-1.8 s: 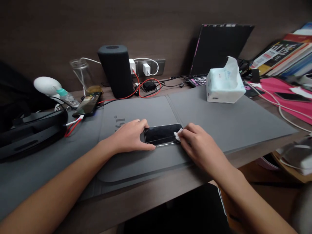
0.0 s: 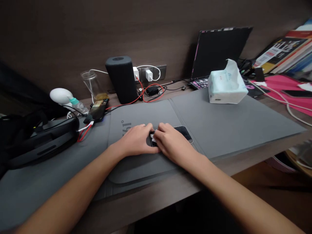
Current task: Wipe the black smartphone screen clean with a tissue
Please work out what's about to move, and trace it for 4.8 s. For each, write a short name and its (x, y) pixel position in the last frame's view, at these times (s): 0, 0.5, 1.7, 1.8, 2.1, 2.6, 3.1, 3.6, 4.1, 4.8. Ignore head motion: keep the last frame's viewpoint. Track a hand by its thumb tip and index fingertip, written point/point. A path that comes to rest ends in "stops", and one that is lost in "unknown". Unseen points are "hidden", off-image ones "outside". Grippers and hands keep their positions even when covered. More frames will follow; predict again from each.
crumpled white tissue: (153, 138) (177, 133) (178, 136) (177, 134) (152, 135) (172, 132) (174, 138) (157, 141) (191, 119) (195, 109)
left hand: (159, 148)/(149, 138) (160, 149)/(152, 135) (161, 149)/(152, 135) (161, 149)/(153, 135) (159, 147)/(150, 137) (161, 149)/(152, 135) (160, 149)/(151, 137) (160, 148)/(150, 138) (160, 149)/(153, 136) (164, 155)/(155, 133)
right hand: (156, 138)/(158, 144) (178, 133)/(178, 137) (180, 137)/(177, 139) (178, 134)/(176, 137) (155, 135)/(156, 140) (172, 133)/(172, 137) (176, 140)/(175, 144) (161, 145)/(161, 148) (194, 121)/(190, 124) (153, 148)/(151, 134)

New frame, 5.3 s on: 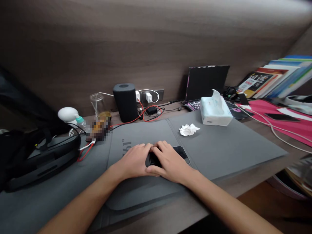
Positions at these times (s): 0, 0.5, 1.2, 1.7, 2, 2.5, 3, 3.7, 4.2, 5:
crumpled white tissue: (189, 130) (189, 130) (185, 131) (182, 137) (171, 155) (158, 163) (177, 149) (163, 165) (156, 154) (185, 136)
clear screen protector: (169, 155) (168, 156) (160, 141) stops
left hand: (160, 173)/(152, 155) (160, 173)/(149, 158) (144, 138)/(145, 143) (151, 150)/(150, 151) (161, 171)/(154, 152) (160, 178)/(151, 156) (160, 173)/(152, 155) (160, 180)/(153, 154) (156, 168)/(153, 150) (150, 151)/(151, 154)
right hand: (146, 170)/(150, 153) (146, 171)/(149, 153) (189, 139)/(185, 133) (187, 141)/(183, 141) (176, 158)/(171, 159) (164, 168)/(157, 170) (179, 151)/(175, 154) (167, 169)/(164, 172) (159, 155)/(158, 159) (188, 139)/(181, 133)

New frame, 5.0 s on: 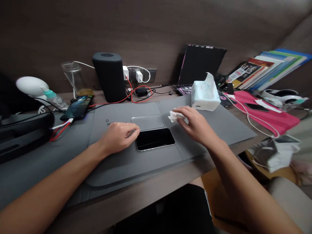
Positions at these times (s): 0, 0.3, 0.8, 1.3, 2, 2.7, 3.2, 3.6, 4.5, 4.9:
clear screen protector: (148, 122) (148, 122) (150, 123) (153, 139) (155, 138) (157, 138) (155, 137) (157, 138) (155, 137) (157, 136)
left hand: (137, 131)/(138, 134) (132, 120)/(136, 117) (138, 129)/(142, 121) (141, 152)/(146, 132) (141, 151)/(146, 133) (142, 150)/(138, 137) (143, 150)/(146, 134) (143, 150)/(141, 140) (142, 149)/(143, 136) (143, 149)/(145, 136)
right hand: (176, 120)/(170, 114) (153, 123)/(147, 109) (161, 129)/(160, 131) (163, 149)/(159, 140) (170, 142)/(165, 133) (170, 145)/(166, 129) (168, 146)/(165, 134) (169, 146)/(165, 135) (169, 145)/(165, 135) (177, 135)/(171, 129)

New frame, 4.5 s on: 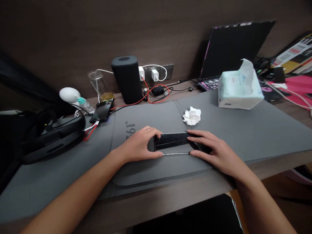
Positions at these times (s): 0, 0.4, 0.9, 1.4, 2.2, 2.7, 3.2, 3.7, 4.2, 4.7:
crumpled white tissue: (192, 116) (192, 116) (186, 117) (194, 115) (185, 144) (163, 144) (167, 144) (171, 145) (181, 142) (185, 142)
left hand: (161, 154)/(161, 141) (161, 155)/(164, 141) (161, 154)/(163, 142) (161, 154)/(163, 137) (161, 155)/(163, 135) (161, 154)/(164, 135) (162, 154)/(164, 135) (161, 154)/(163, 135) (162, 154)/(165, 139) (165, 157)/(162, 136)
right hand: (191, 151)/(185, 140) (201, 141)/(193, 133) (188, 122)/(184, 118) (197, 119)/(193, 116) (188, 146)/(184, 149) (168, 144)/(171, 149) (171, 145)/(170, 148) (178, 145)/(178, 150) (185, 143)/(189, 150) (186, 148)/(185, 150)

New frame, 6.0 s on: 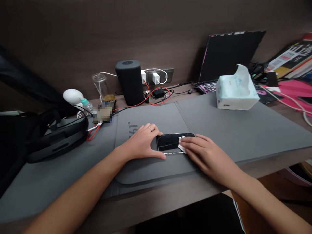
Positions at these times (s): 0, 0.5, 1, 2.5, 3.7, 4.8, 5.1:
crumpled white tissue: (182, 144) (181, 142) (167, 142) (176, 144) stops
left hand: (168, 159)/(164, 136) (168, 157)/(164, 136) (168, 157)/(165, 136) (96, 130)/(95, 120) (95, 119)/(99, 113) (94, 108)/(99, 108) (92, 109)/(96, 110)
right hand: (184, 150)/(175, 146) (185, 146)/(175, 144) (176, 147)/(164, 147) (181, 150)/(174, 146) (180, 151)/(173, 144) stops

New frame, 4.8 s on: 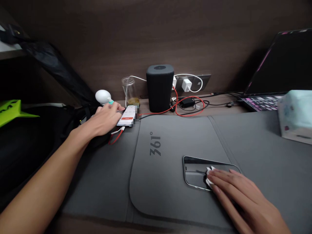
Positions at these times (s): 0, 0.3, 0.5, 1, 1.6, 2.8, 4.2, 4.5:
crumpled white tissue: (210, 177) (209, 175) (209, 176) (210, 177) (211, 177) (229, 190) (243, 196) (234, 184)
left hand: (119, 113)/(123, 113) (116, 114)/(120, 115) (117, 121)/(120, 121) (124, 163)/(135, 155) (139, 155)/(149, 146) (196, 191)/(194, 170) (193, 187)/(196, 166) (193, 186)/(196, 166)
right hand: (220, 195)/(206, 179) (220, 195)/(206, 179) (221, 197)/(206, 179) (221, 196)/(207, 182) (222, 195)/(208, 182) (243, 209)/(221, 183) (255, 209)/(231, 183) (246, 198)/(226, 176)

